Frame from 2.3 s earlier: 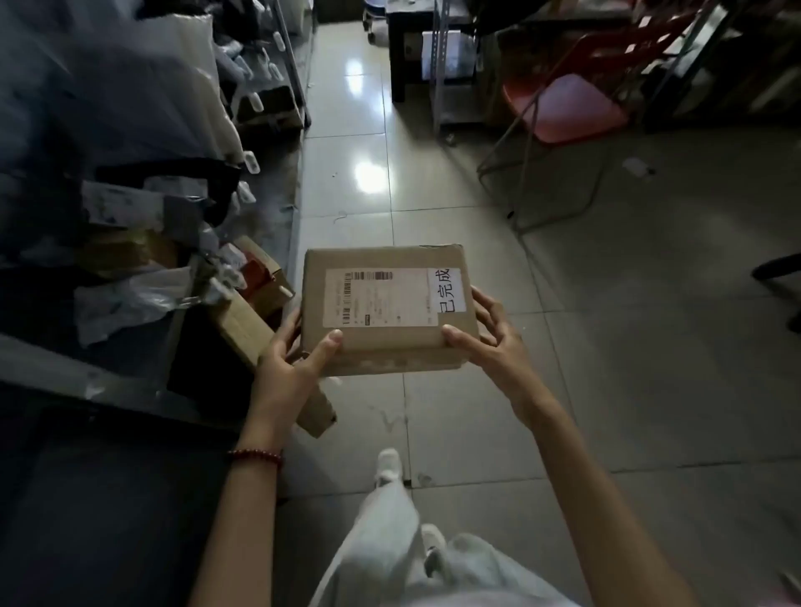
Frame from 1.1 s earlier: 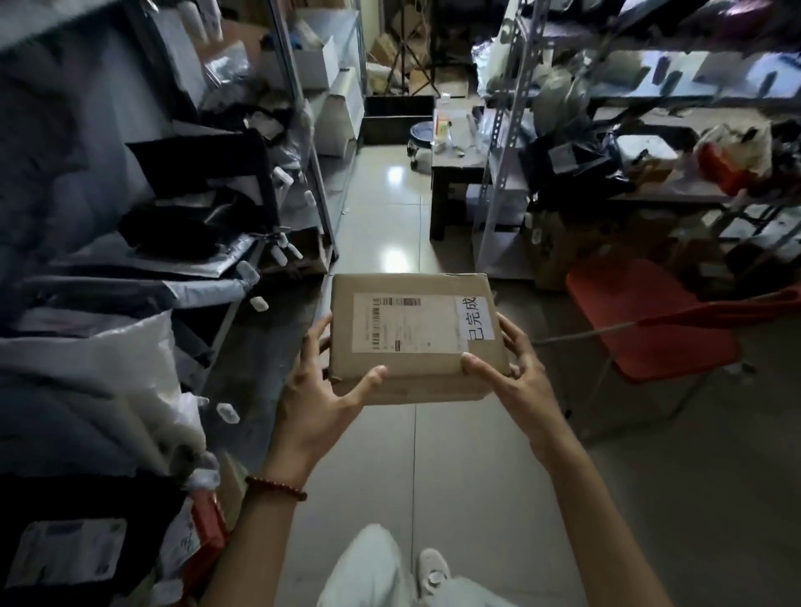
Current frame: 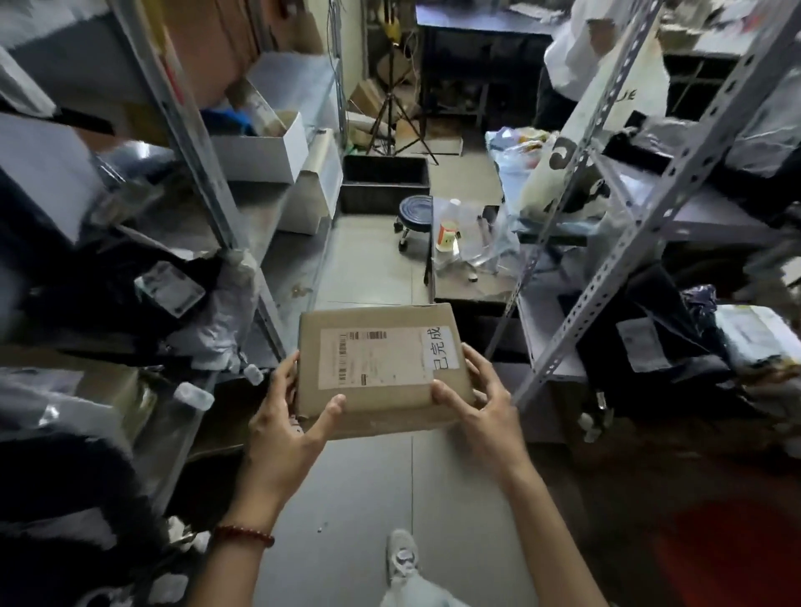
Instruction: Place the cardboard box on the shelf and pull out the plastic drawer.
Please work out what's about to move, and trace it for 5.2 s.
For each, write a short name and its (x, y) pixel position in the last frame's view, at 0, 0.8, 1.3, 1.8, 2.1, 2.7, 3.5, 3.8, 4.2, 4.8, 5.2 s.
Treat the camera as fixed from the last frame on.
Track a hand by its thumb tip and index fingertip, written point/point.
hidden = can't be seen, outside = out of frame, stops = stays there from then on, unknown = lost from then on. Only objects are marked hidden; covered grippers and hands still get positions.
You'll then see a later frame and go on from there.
brown cardboard box with white label: (382, 368) (379, 155) (376, 111) (385, 72) (365, 63) (315, 60) (290, 107) stops
left hand: (342, 399)/(302, 345) (351, 135)/(333, 118) (366, 86)/(345, 80) (372, 55)/(356, 44) (354, 46)/(337, 38) (319, 39)/(298, 34) (307, 89)/(291, 91) (303, 87)/(288, 91) (305, 89)/(291, 91) (337, 108)/(327, 115) (345, 104)/(337, 111)
right hand: (434, 386)/(461, 340) (404, 137)/(422, 129) (400, 93)/(410, 86) (407, 51)/(414, 43) (384, 42)/(388, 35) (336, 34)/(334, 34) (311, 82)/(300, 77) (306, 82)/(297, 82) (310, 82)/(303, 79) (337, 89)/(332, 93) (343, 87)/(338, 92)

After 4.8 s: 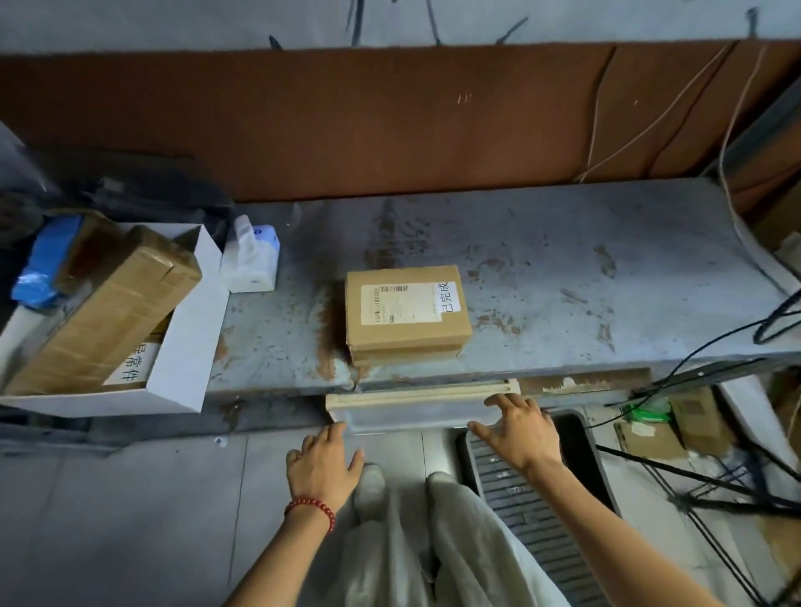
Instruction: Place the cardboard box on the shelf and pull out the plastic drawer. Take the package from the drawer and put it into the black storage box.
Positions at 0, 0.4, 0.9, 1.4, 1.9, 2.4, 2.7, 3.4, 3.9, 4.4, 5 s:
translucent plastic drawer front flap: (419, 414) (419, 414) (419, 414) (419, 414) (419, 414) (419, 414) (419, 414) (421, 411) (422, 449) (427, 496) (427, 447)
left hand: (361, 441)/(344, 417) (391, 461)/(367, 440) (363, 465)/(344, 441) (368, 467)/(359, 457) (383, 456)/(378, 455) (377, 463)/(365, 462) (361, 455)/(339, 444) (360, 444)/(332, 431) (371, 472)/(341, 439) (369, 513)/(347, 480) (363, 461)/(346, 444)
right hand: (470, 417)/(485, 396) (506, 429)/(512, 408) (490, 441)/(502, 415) (467, 442)/(469, 433) (431, 445)/(434, 435) (435, 450)/(449, 438) (453, 443)/(490, 431) (421, 433)/(441, 423) (441, 462)/(445, 458) (484, 502)/(518, 482) (498, 444)/(515, 430)

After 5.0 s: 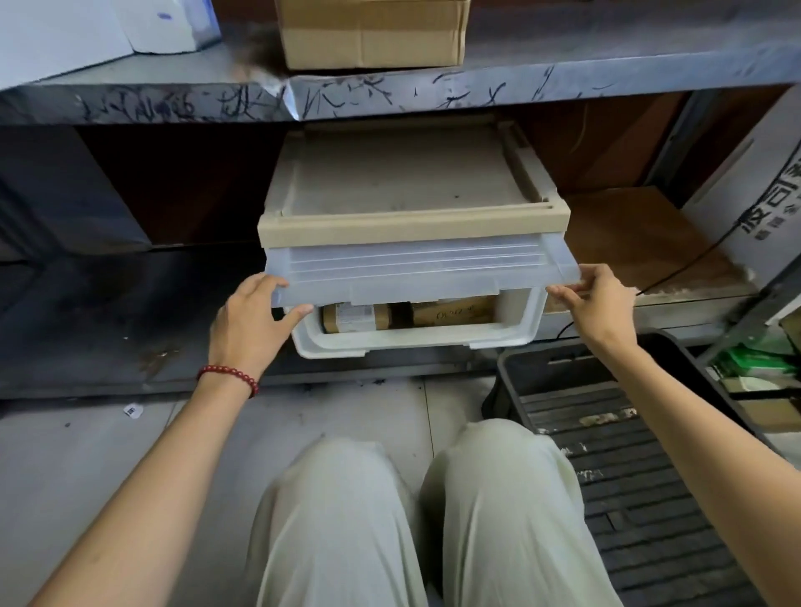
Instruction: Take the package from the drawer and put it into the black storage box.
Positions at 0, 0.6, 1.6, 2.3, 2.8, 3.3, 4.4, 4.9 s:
translucent plastic drawer front flap: (421, 269) (418, 240) (413, 247) stops
large white bubble mailer: hidden (380, 270) (380, 270) (378, 274) (385, 282) (396, 299) (398, 342) (402, 318)
left hand: (309, 306)/(284, 283) (310, 254)/(298, 263) (379, 315)/(371, 277) (369, 296)/(343, 255) (382, 304)/(354, 265) (378, 316)/(319, 287) (351, 360)/(311, 315) (301, 339)/(296, 317)
right hand: (547, 285)/(571, 270) (528, 238)/(546, 245) (439, 299)/(456, 271) (424, 253)/(443, 268) (411, 273)/(443, 256) (427, 297)/(469, 286) (498, 335)/(469, 312) (482, 319)/(480, 315)

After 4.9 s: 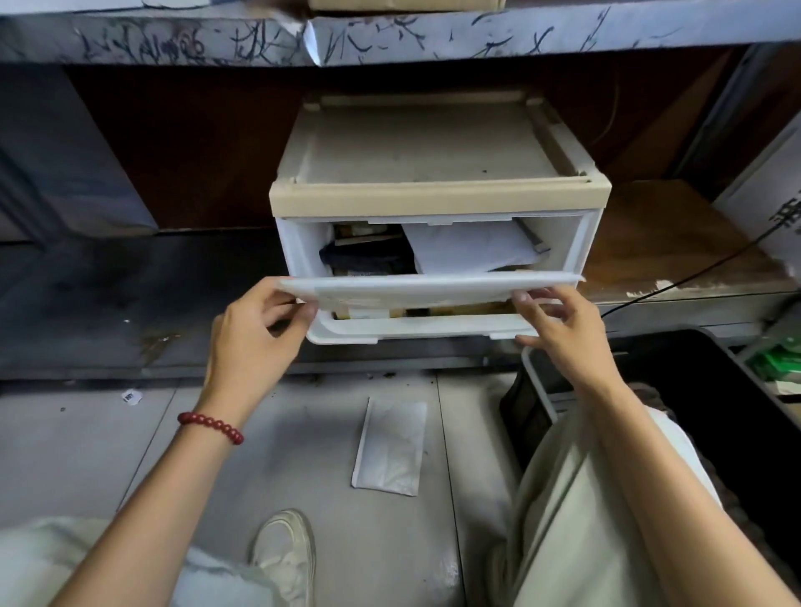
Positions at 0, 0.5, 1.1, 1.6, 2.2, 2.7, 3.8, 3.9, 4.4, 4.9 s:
large white bubble mailer: (428, 289) (448, 300) (662, 318) (700, 452) (591, 451) (578, 417) stops
small white padded mailer: (390, 446) (390, 446) (390, 446) (390, 446) (390, 446) (390, 446) (390, 446) (394, 442) (408, 417) (406, 356)
left hand: (314, 308)/(310, 284) (396, 308)/(352, 248) (575, 293)/(563, 211) (625, 394)/(640, 358) (567, 365)/(566, 342) (509, 344)/(501, 321) (398, 445)/(367, 409) (401, 456)/(365, 414) (401, 422)/(387, 409) (379, 378)/(375, 358)
right hand: (516, 294)/(512, 291) (493, 299)/(538, 277) (718, 358)/(762, 347) (751, 505)/(781, 513) (616, 500)/(642, 519) (600, 409)/(612, 399) (426, 437)/(439, 420) (417, 438)/(432, 422) (428, 396)/(442, 390) (442, 357)/(447, 348)

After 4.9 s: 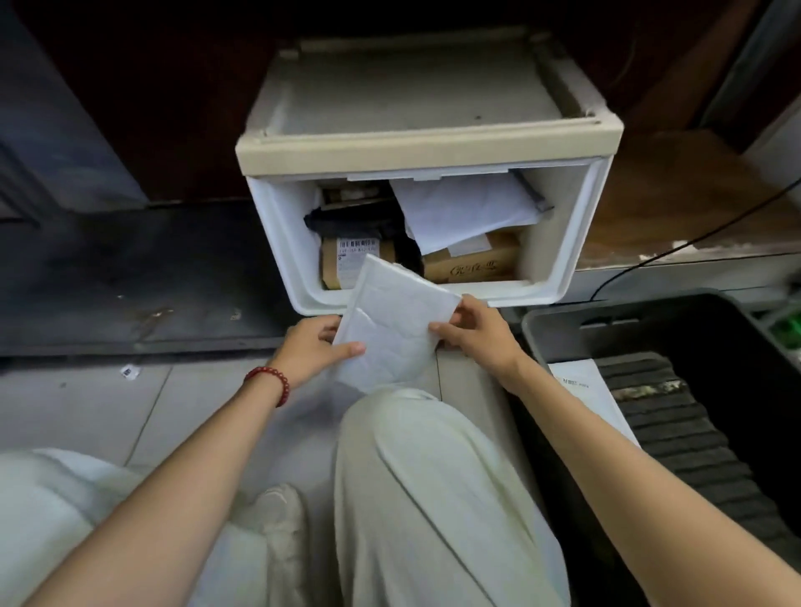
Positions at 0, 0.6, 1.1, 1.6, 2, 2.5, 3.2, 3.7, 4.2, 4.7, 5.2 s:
small white padded mailer: (394, 325) (340, 262) (391, 327) (397, 313) (544, 237) (740, 338) (584, 400) (595, 401) (595, 401) hidden hidden
left hand: (365, 349)/(362, 329) (287, 291)/(277, 299) (327, 349)/(326, 341) (347, 301)/(323, 284) (471, 235)/(455, 223) (655, 303)/(642, 284) (593, 324)/(588, 314) (550, 321)/(540, 306) (407, 279)/(397, 257) (396, 258)/(381, 228) (430, 239)/(392, 198)
right hand: (431, 326)/(437, 317) (420, 250)/(400, 258) (438, 311)/(445, 292) (443, 308)/(454, 298) (595, 236)/(619, 204) (772, 374)/(780, 374) (613, 451)/(628, 439) (598, 397)/(622, 391) (498, 268)/(505, 254) (471, 251)/(498, 226) (504, 227)/(538, 203)

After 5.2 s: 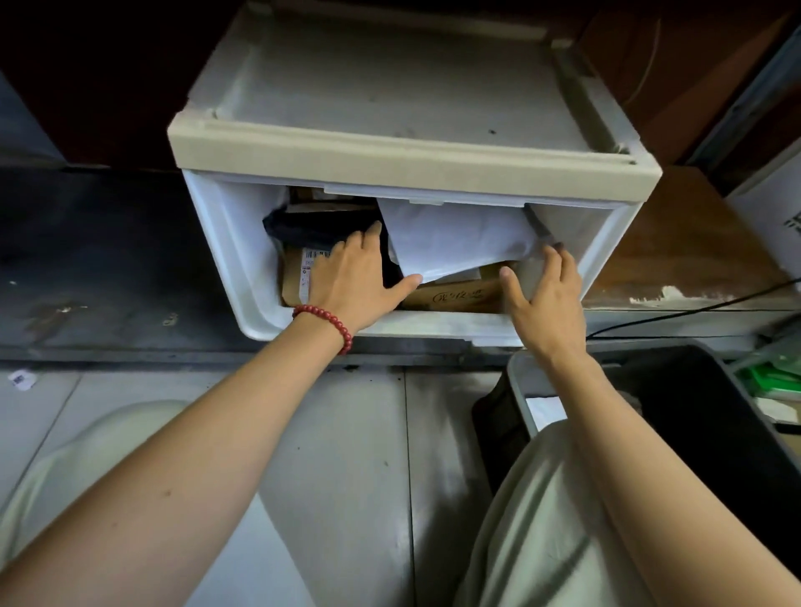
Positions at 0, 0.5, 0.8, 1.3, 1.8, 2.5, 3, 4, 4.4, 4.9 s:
pale blue-white plastic mailer: (457, 238) (457, 238) (453, 242) (433, 264) (373, 347) (337, 366) (341, 363) (659, 361) (679, 495) (646, 457)
left hand: (419, 270)/(376, 212) (423, 263)/(391, 217) (419, 262)/(388, 215) (391, 277)/(356, 261) (304, 361)/(283, 306) (278, 453)/(242, 342) (266, 385)/(263, 356) (621, 289)/(588, 266) (636, 424)/(641, 390) (594, 408)/(596, 388)
right hand: (506, 264)/(545, 240) (485, 247)/(527, 228) (476, 249)/(544, 229) (476, 267)/(517, 268) (430, 341)/(460, 322) (415, 388)/(423, 342) (418, 362)/(429, 336) (758, 397)/(769, 378) (733, 572)/(740, 567) (697, 510)/(707, 511)

